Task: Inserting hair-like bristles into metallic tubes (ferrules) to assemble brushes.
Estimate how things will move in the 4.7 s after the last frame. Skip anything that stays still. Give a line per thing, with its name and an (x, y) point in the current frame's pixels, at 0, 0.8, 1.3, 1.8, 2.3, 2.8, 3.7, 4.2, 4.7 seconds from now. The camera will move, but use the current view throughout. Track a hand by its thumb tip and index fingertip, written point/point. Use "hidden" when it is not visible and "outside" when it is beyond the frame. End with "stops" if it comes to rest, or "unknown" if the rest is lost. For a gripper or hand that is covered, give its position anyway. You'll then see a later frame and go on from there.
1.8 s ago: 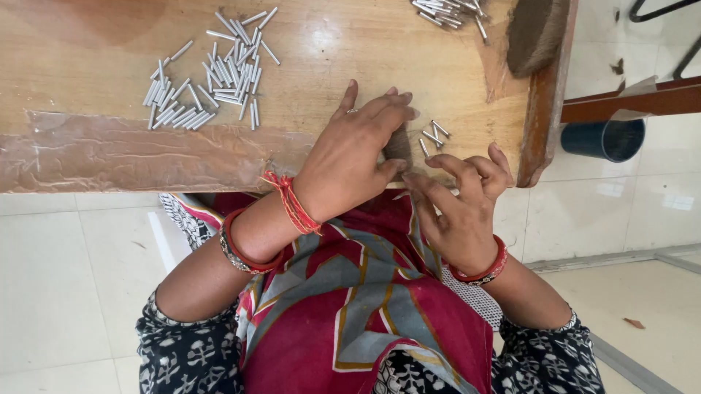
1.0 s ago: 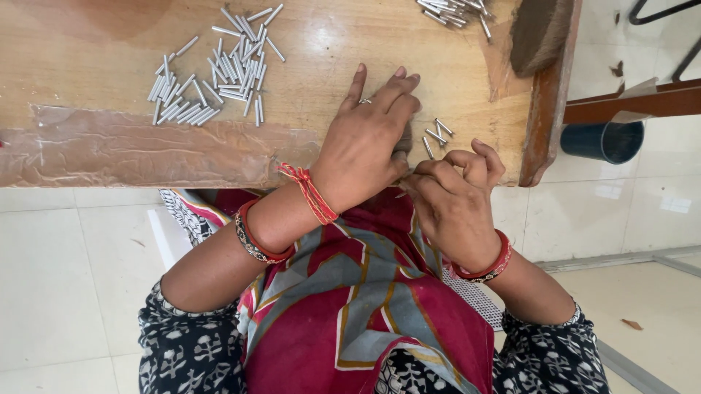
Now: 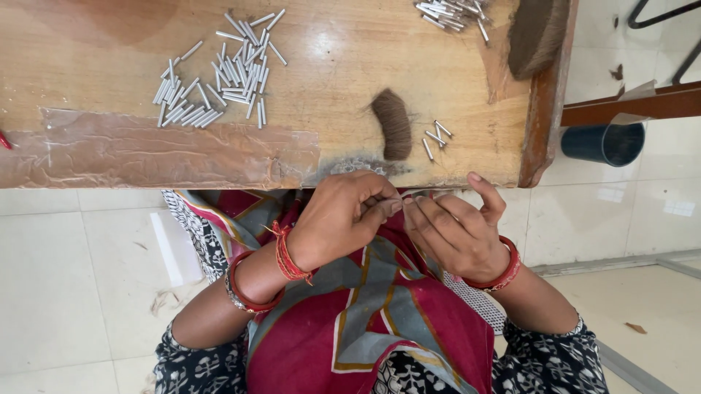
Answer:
thin tuft of bristles: hidden hidden hidden hidden hidden (385, 196) (394, 212) (392, 201) (406, 199)
left hand: (387, 208)/(390, 200) (383, 182)/(383, 170) (396, 169)/(394, 162) (396, 167)/(395, 162) (397, 160)/(396, 147) (374, 204)/(367, 191) (392, 218)/(393, 222) (264, 124)/(267, 121) (338, 160)/(341, 135)
right hand: (413, 210)/(409, 204) (405, 198)/(406, 180) (408, 198)/(400, 185) (407, 197)/(401, 190) (408, 200)/(401, 180) (397, 203)/(393, 194) (417, 220)/(401, 211) (406, 194)/(401, 188) (417, 184)/(415, 180)

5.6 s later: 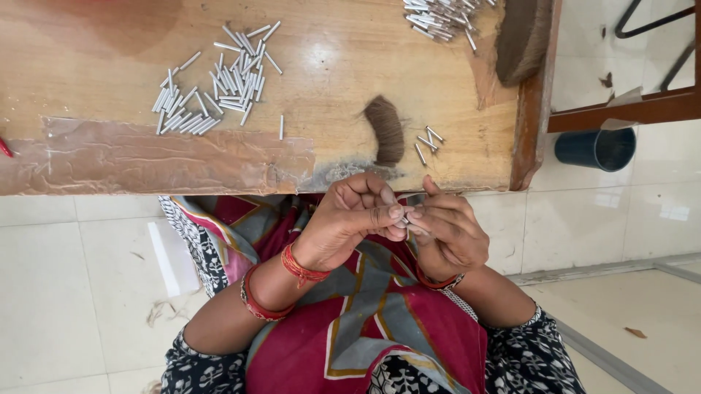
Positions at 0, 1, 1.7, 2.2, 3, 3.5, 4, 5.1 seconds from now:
small brown bristle bundle: (387, 130) (387, 130) (387, 130) (387, 130) (387, 130) (387, 130) (387, 130) (395, 162)
silver metal ferrule: (404, 220) (403, 228) (400, 215) (403, 209) (406, 180) (413, 183) (392, 202) hidden
left hand: (391, 208)/(389, 204) (387, 216)/(385, 210) (385, 206)/(382, 195) (393, 203)/(390, 194) (383, 197)/(375, 185) (390, 196)/(389, 198) (385, 198)/(378, 195) (376, 147)/(396, 135)
right hand: (412, 220)/(412, 212) (409, 229)/(409, 220) (411, 216)/(401, 199) (421, 223)/(412, 205) (419, 170)/(418, 164) (421, 172)/(422, 163) (403, 205)/(394, 196) (415, 206)/(392, 194)

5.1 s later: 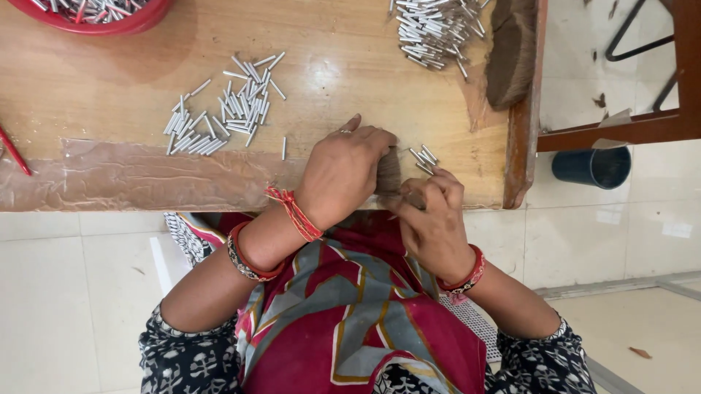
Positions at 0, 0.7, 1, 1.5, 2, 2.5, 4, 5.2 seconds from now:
small brown bristle bundle: (388, 171) (382, 175) (382, 178) (375, 163) stops
silver metal ferrule: (284, 148) (284, 148) (284, 148) (284, 148) (284, 148) (284, 148) (284, 148) (400, 243)
left hand: (369, 156)/(388, 144) (383, 214)/(367, 159) (382, 188)/(387, 149) (381, 186)/(395, 149) (383, 195)/(401, 149) (384, 185)/(400, 146) (352, 215)/(356, 208) (388, 233)/(386, 228)
right hand: (408, 212)/(385, 201) (443, 230)/(432, 152) (420, 222)/(397, 215) (418, 220)/(396, 210) (402, 219)/(394, 211) (396, 222)/(395, 210) (410, 236)/(399, 227) (407, 244)/(409, 236)

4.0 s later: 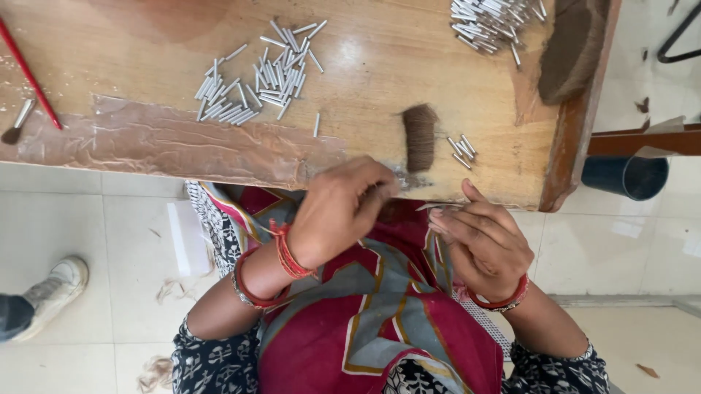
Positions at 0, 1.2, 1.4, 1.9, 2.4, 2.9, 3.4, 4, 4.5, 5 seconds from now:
silver metal ferrule: (317, 125) (437, 229) (433, 228) (433, 217) (435, 222) (442, 194) hidden hidden hidden hidden
left hand: (384, 196)/(390, 190) (421, 218)/(419, 213) (417, 217)/(416, 210) (416, 210)/(415, 203) (418, 217)/(416, 209) (411, 186)/(416, 173) (412, 162)/(428, 150) (416, 170)/(438, 132) (417, 162)/(441, 126) (391, 182)/(387, 165)
right hand: (443, 225)/(434, 214) (439, 233)/(443, 224) (433, 230)/(439, 223) (442, 225)/(438, 207) (444, 232)/(437, 212) (450, 206)/(446, 192) (456, 203)/(430, 185) (435, 201)/(431, 192) (433, 207)/(429, 197) (428, 211)/(423, 197)

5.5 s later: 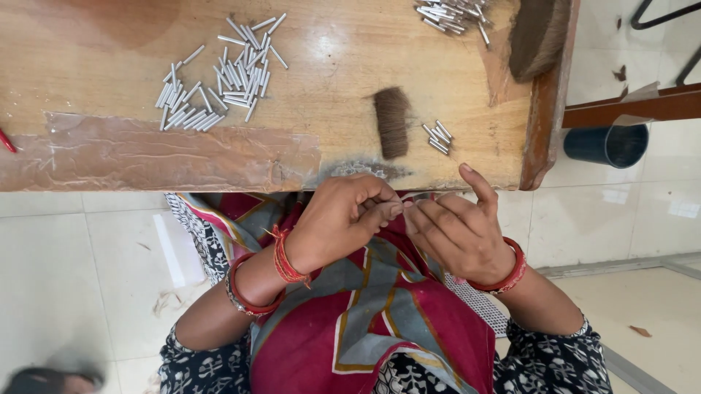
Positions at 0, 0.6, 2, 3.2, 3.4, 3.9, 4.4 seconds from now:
silver metal ferrule: (278, 57) (278, 57) (409, 219) (412, 211) (413, 217) (435, 166) hidden
left hand: (393, 210)/(391, 207) (400, 214)/(404, 215) (398, 207)/(396, 203) (396, 206)/(393, 196) (399, 209)/(395, 201) (399, 164)/(392, 143) (387, 151)/(398, 142)
right hand: (411, 215)/(408, 208) (423, 220)/(411, 209) (417, 218)/(421, 210) (424, 219)/(416, 200) (425, 220)/(415, 201) (444, 178)/(440, 165) (432, 186)/(404, 170)

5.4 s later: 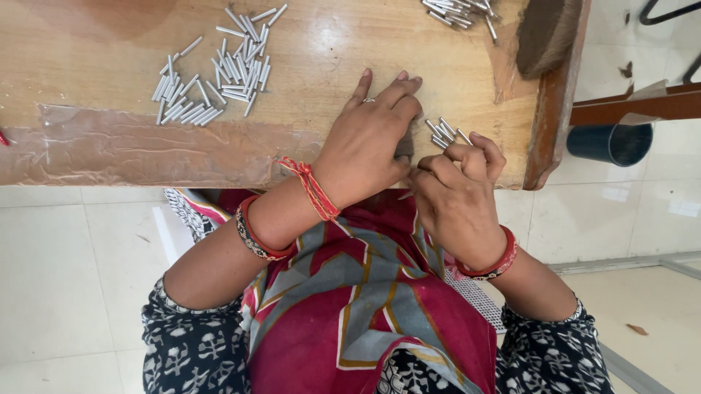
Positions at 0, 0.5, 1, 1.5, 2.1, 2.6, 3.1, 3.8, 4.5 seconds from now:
silver metal ferrule: (277, 14) (277, 14) (277, 14) (277, 14) (335, 78) (384, 133) (411, 209) (409, 193) (415, 205)
thin tuft of bristles: hidden (397, 178) (402, 191) (407, 196) (413, 185) (407, 189) hidden hidden hidden
left hand: (399, 156)/(414, 111) (384, 156)/(382, 125) (394, 200)/(389, 188) (403, 206)/(402, 207) outside (375, 142)/(384, 119) (398, 195)/(398, 188) (391, 187)/(387, 178) (395, 201)/(394, 192)
right hand: (417, 184)/(411, 176) (413, 190)/(405, 175) (412, 201)/(409, 192) (418, 210)/(411, 190) (433, 186)/(429, 173) (429, 199)/(423, 187) (423, 211)/(423, 202) (419, 201)/(414, 185) (423, 212)/(415, 192)

